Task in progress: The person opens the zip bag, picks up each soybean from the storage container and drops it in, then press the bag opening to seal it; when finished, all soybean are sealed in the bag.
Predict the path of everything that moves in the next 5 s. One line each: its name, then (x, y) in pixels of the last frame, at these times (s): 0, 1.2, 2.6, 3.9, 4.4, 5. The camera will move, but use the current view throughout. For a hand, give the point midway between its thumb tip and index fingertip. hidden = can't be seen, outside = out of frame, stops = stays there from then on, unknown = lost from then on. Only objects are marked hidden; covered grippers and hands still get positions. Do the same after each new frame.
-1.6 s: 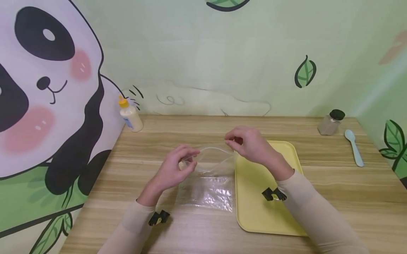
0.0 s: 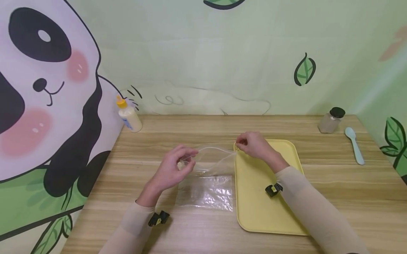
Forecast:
small soybean: hidden hidden (239, 148) (237, 141) (234, 141) (224, 145)
right hand: (232, 144) (233, 147) (233, 148) (232, 143) (229, 142) (222, 147)

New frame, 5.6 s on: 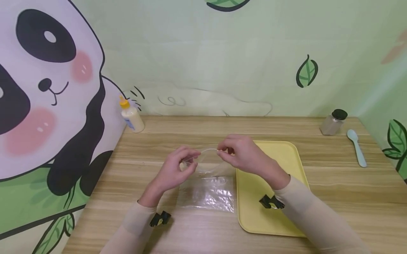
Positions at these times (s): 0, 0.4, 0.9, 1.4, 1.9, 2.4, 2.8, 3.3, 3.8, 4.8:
right hand: (215, 151) (214, 150) (219, 146) (226, 139) (230, 140) (231, 144) (232, 147) (232, 149) (233, 150) (234, 146)

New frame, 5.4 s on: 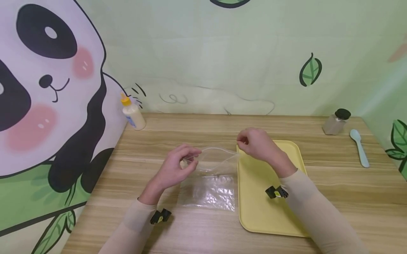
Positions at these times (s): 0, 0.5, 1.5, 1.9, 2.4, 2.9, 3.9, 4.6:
small soybean: (238, 142) (234, 141) (218, 150) (215, 151) hidden hidden hidden hidden
right hand: (233, 142) (229, 142) (215, 150) (211, 151) (211, 151) (216, 147) (228, 139) (233, 139)

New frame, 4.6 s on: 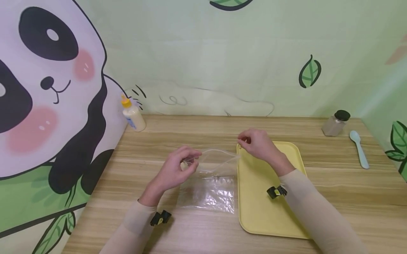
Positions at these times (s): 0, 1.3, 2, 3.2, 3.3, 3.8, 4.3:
right hand: (233, 140) (234, 147) (236, 148) (235, 144) (235, 144) (235, 144) (231, 143)

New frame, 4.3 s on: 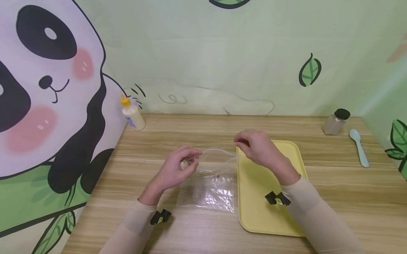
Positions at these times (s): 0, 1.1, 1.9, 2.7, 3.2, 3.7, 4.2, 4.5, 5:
small soybean: (235, 142) (215, 153) (217, 177) stops
right hand: (230, 142) (212, 153) (210, 155) (215, 148) (221, 142) (226, 139) (230, 140) (232, 140) (235, 143)

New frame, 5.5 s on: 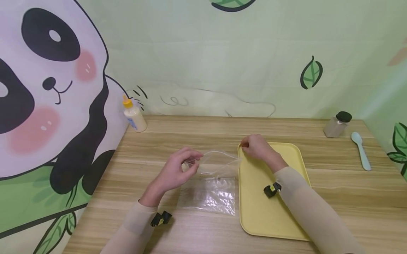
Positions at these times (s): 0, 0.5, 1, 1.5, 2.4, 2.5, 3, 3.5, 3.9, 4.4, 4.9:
small soybean: hidden hidden (241, 149) (241, 148) (240, 142) (239, 142) (235, 142) (228, 148) (224, 153) hidden hidden
right hand: (236, 146) (235, 148) (235, 148) (235, 147) (234, 142) (233, 142) (230, 142) (224, 148) (220, 154) stops

